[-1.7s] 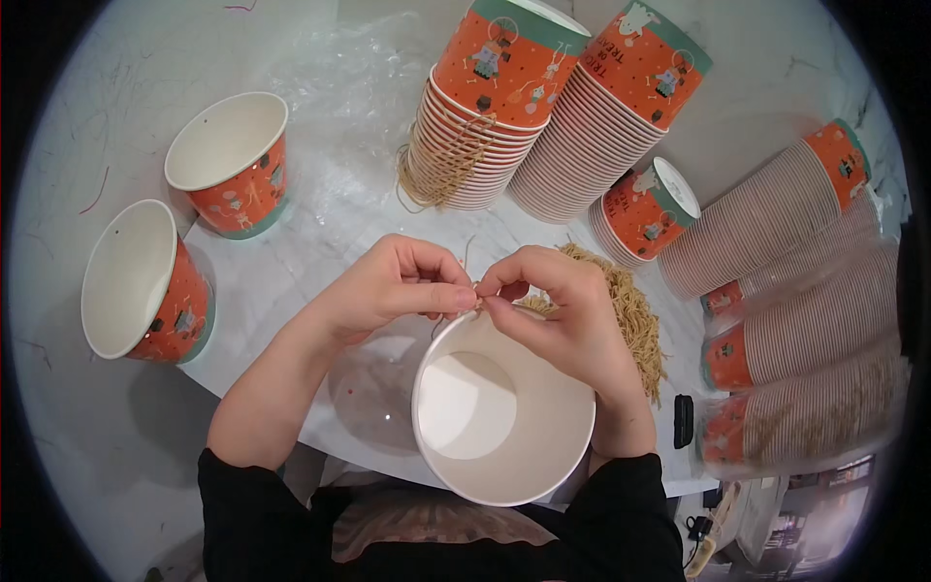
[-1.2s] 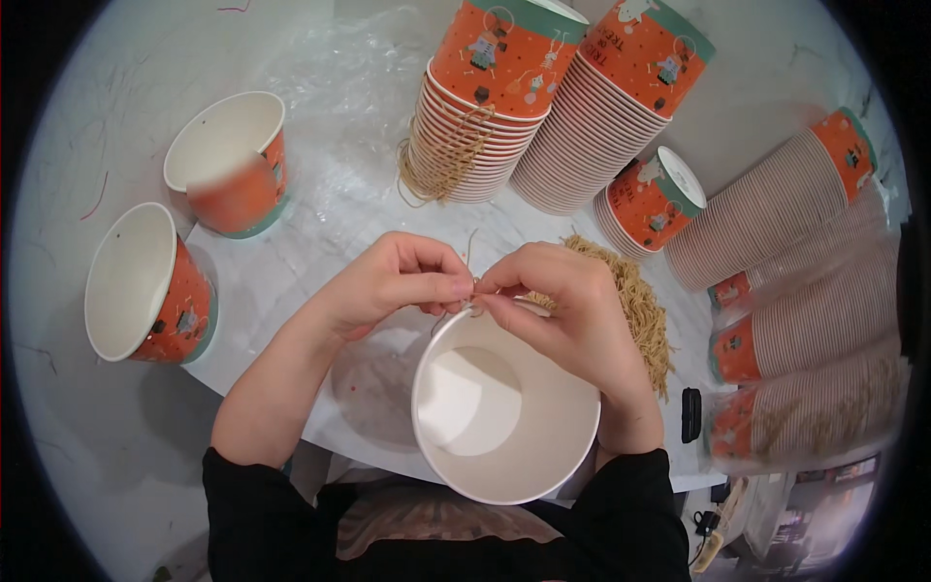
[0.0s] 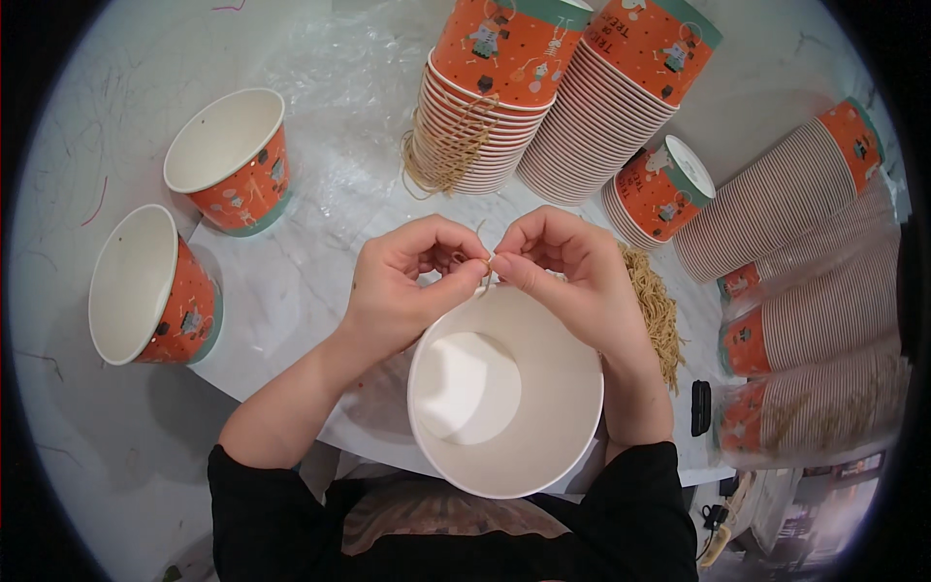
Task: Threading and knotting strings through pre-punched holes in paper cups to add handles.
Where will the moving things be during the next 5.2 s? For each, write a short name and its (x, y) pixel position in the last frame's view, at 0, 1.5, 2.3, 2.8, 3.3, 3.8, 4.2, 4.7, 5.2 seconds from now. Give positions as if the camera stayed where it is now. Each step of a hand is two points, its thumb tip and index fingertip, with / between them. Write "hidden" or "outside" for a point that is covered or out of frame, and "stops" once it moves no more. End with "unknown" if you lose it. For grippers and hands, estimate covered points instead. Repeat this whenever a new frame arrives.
left hand: (477, 269)/(479, 259) (481, 291)/(477, 281) (476, 284)/(470, 269) (473, 270)/(475, 277) (469, 258)/(473, 263) (463, 241)/(463, 245) (471, 262)/(476, 261) (461, 265)/(467, 259) (463, 269)/(478, 253)
right hand: (502, 261)/(507, 256) (502, 277)/(505, 278) (498, 279)/(498, 281) (496, 274)/(493, 270) (483, 292)/(496, 276) (488, 287)/(492, 279) (494, 290)/(498, 279) (501, 296)/(500, 291) (499, 295)/(502, 290)

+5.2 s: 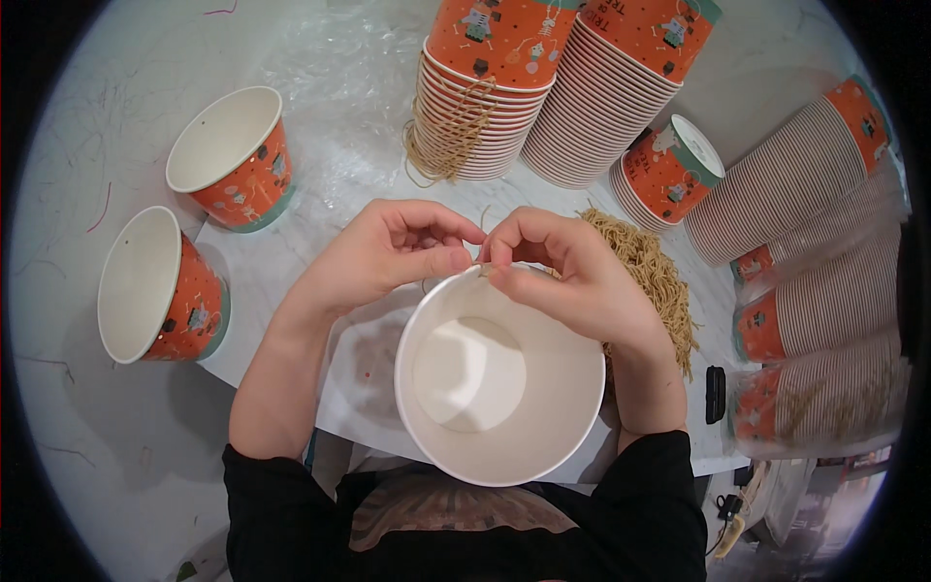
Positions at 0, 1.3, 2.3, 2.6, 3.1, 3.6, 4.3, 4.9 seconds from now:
orange printed paper cup: (500, 375) (511, 396) (507, 392) (504, 403) (510, 409) stops
tan twine string: (480, 259) (469, 270) (458, 252) (459, 261) (452, 284) (499, 213) (464, 268) (472, 254)
left hand: (463, 255)/(478, 238) (465, 252)/(472, 229) (440, 205)/(423, 188) (455, 222)/(443, 200) (462, 231)/(452, 206) (455, 237)/(448, 230) (461, 237)/(461, 214) (458, 258)/(450, 254)
right hand: (500, 280)/(503, 274) (493, 255)/(493, 257) (481, 275)/(471, 285) (476, 289)/(469, 299) (493, 179)/(435, 239) (669, 140)/(654, 132) (541, 248)/(536, 256) (494, 267)/(507, 251)

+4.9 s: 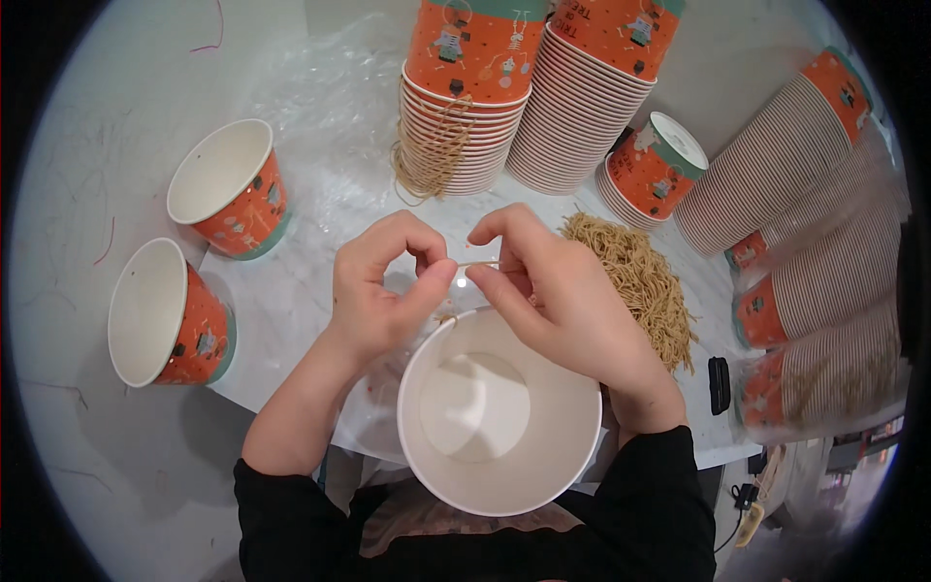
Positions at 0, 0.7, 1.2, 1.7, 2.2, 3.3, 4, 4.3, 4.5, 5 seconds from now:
orange printed paper cup: (499, 410) (499, 410) (499, 410) (498, 403) (553, 287) (563, 232) (552, 243) (547, 244) (541, 243) (523, 247)
tan twine string: (461, 266) (471, 261) (472, 268) (630, 200) (608, 282) (571, 249) (563, 221) (560, 213) (548, 210) (522, 204)
left hand: (448, 271)/(440, 267) (456, 261)/(462, 260) (456, 259)/(459, 273) (451, 527)/(512, 493) (516, 336)/(528, 259) (500, 292)/(523, 215) (514, 252)/(534, 182) (512, 260)/(532, 190) (508, 261)/(528, 189) (481, 222)/(499, 203)
right hand: (482, 277)/(494, 261) (490, 269)/(497, 258) (488, 279)/(490, 263) (645, 202)/(655, 197) (632, 295)/(643, 278) (573, 250)/(608, 236) (575, 236)/(597, 223) (572, 246)/(588, 227) (569, 252)/(578, 226) (562, 260)/(561, 227)

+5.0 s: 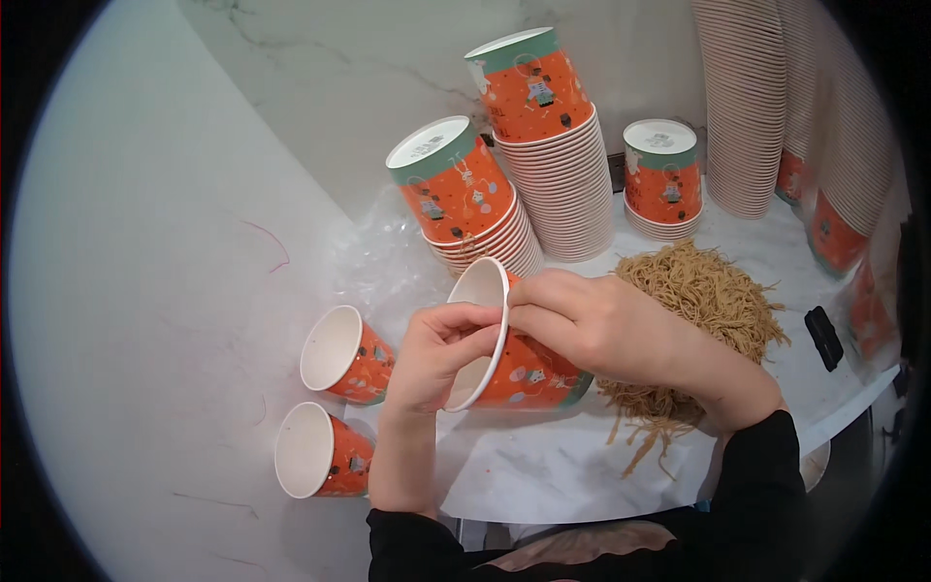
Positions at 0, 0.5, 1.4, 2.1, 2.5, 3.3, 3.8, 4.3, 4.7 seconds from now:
orange printed paper cup: (515, 340) (515, 367) (559, 386) (580, 406) (582, 412) (566, 401) stops
tan twine string: (508, 310) (515, 327) (515, 332) (515, 331) (519, 328) stops
left hand: (494, 332)/(505, 312) (505, 339)/(513, 338) (499, 330)/(495, 323) (514, 340)/(508, 337) (511, 332)/(506, 330) (517, 322)/(508, 315) (521, 330)/(523, 313) (519, 320)/(523, 318) (515, 318)/(519, 317)
right hand: (545, 337)/(527, 318) (544, 334)/(530, 317) (536, 344)/(536, 328) (537, 335)/(535, 324) (527, 325)/(530, 326) (528, 318)/(524, 301) (533, 321)/(528, 304) (544, 326)/(543, 320) (531, 336)/(538, 320)

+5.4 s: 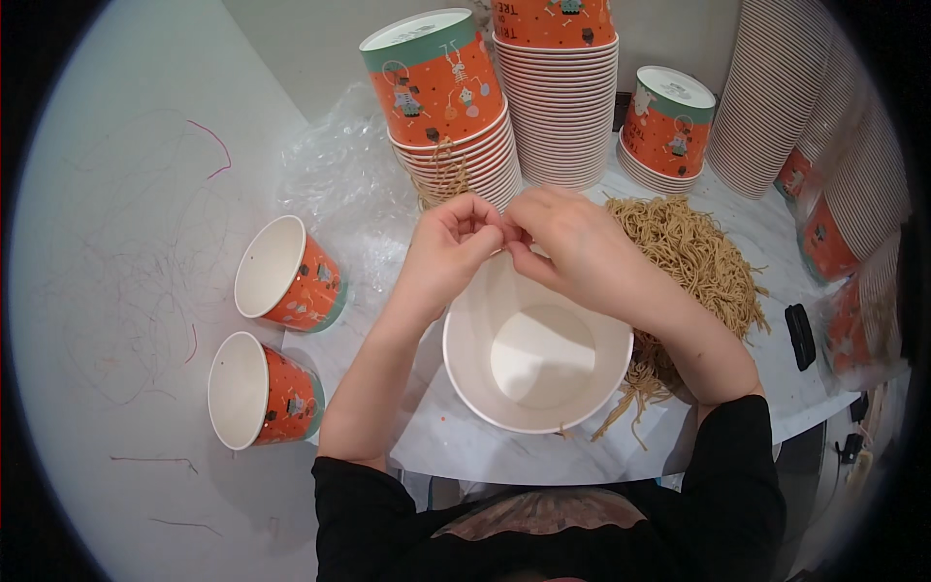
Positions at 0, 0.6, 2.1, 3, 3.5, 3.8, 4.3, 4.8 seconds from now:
orange printed paper cup: (537, 340) (543, 335) (536, 333) (535, 336) (528, 360) (523, 359) (523, 360) (517, 370)
tan twine string: (503, 244) (515, 231) (513, 230) (505, 233) (506, 253) (506, 255) (493, 261) (478, 269)
left hand: (499, 229)/(507, 224) (509, 221)/(506, 213) (500, 236)/(500, 229) (497, 222)/(499, 230) (499, 232)/(494, 239) (499, 234)/(497, 239) (480, 255)/(475, 235) (460, 268)/(460, 259)
right hand: (519, 249)/(525, 236) (523, 225)/(528, 219) (520, 228)/(521, 232) (518, 246)/(530, 238) (506, 254)/(526, 257) (495, 242)/(513, 254) (504, 254)/(503, 263) (488, 250)/(486, 269)

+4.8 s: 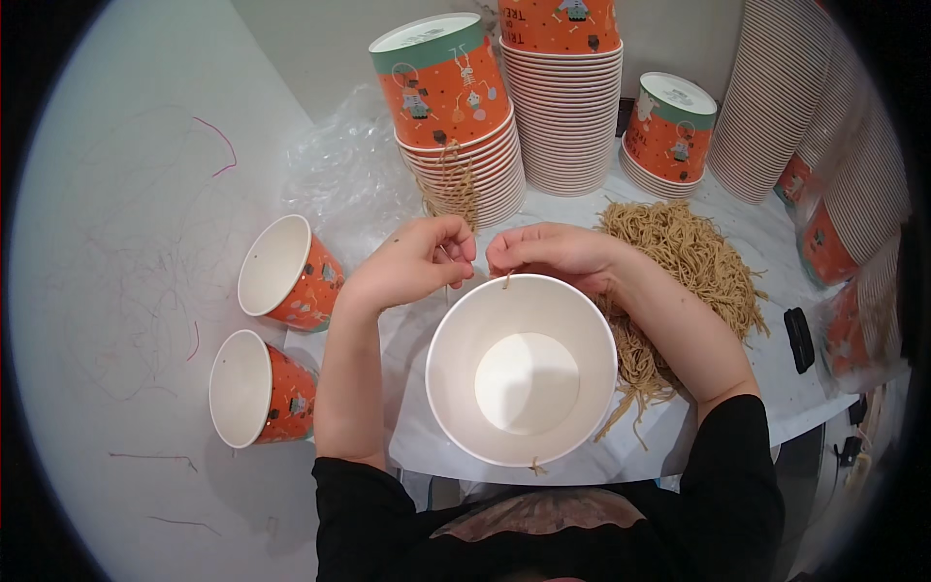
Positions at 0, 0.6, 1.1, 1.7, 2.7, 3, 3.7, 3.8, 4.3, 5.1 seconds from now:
orange printed paper cup: (521, 371) (524, 371) (519, 372) (517, 372) (511, 373) (517, 377) (508, 224) (490, 159) (275, 89) (430, 37)
tan twine string: (483, 271) (482, 272) (485, 273) (482, 270) (481, 275) (487, 270) (464, 213) (485, 258) hidden hidden
left hand: (465, 270)/(465, 260) (462, 272)/(462, 262) (475, 268)/(471, 261) (473, 264)/(467, 261) (460, 254)/(454, 247) (466, 263)/(469, 253) (447, 226)/(442, 215) (456, 246)/(456, 247) (349, 177)/(352, 157) (337, 212)/(320, 214)
right hand: (494, 252)/(491, 271) (491, 254)/(491, 283) (481, 249)/(489, 282) (483, 235)/(486, 282) (482, 274)/(482, 275) (501, 289)/(499, 287) (620, 129)/(601, 134) (621, 108)/(589, 119) (309, 129)/outside (420, 53)/outside

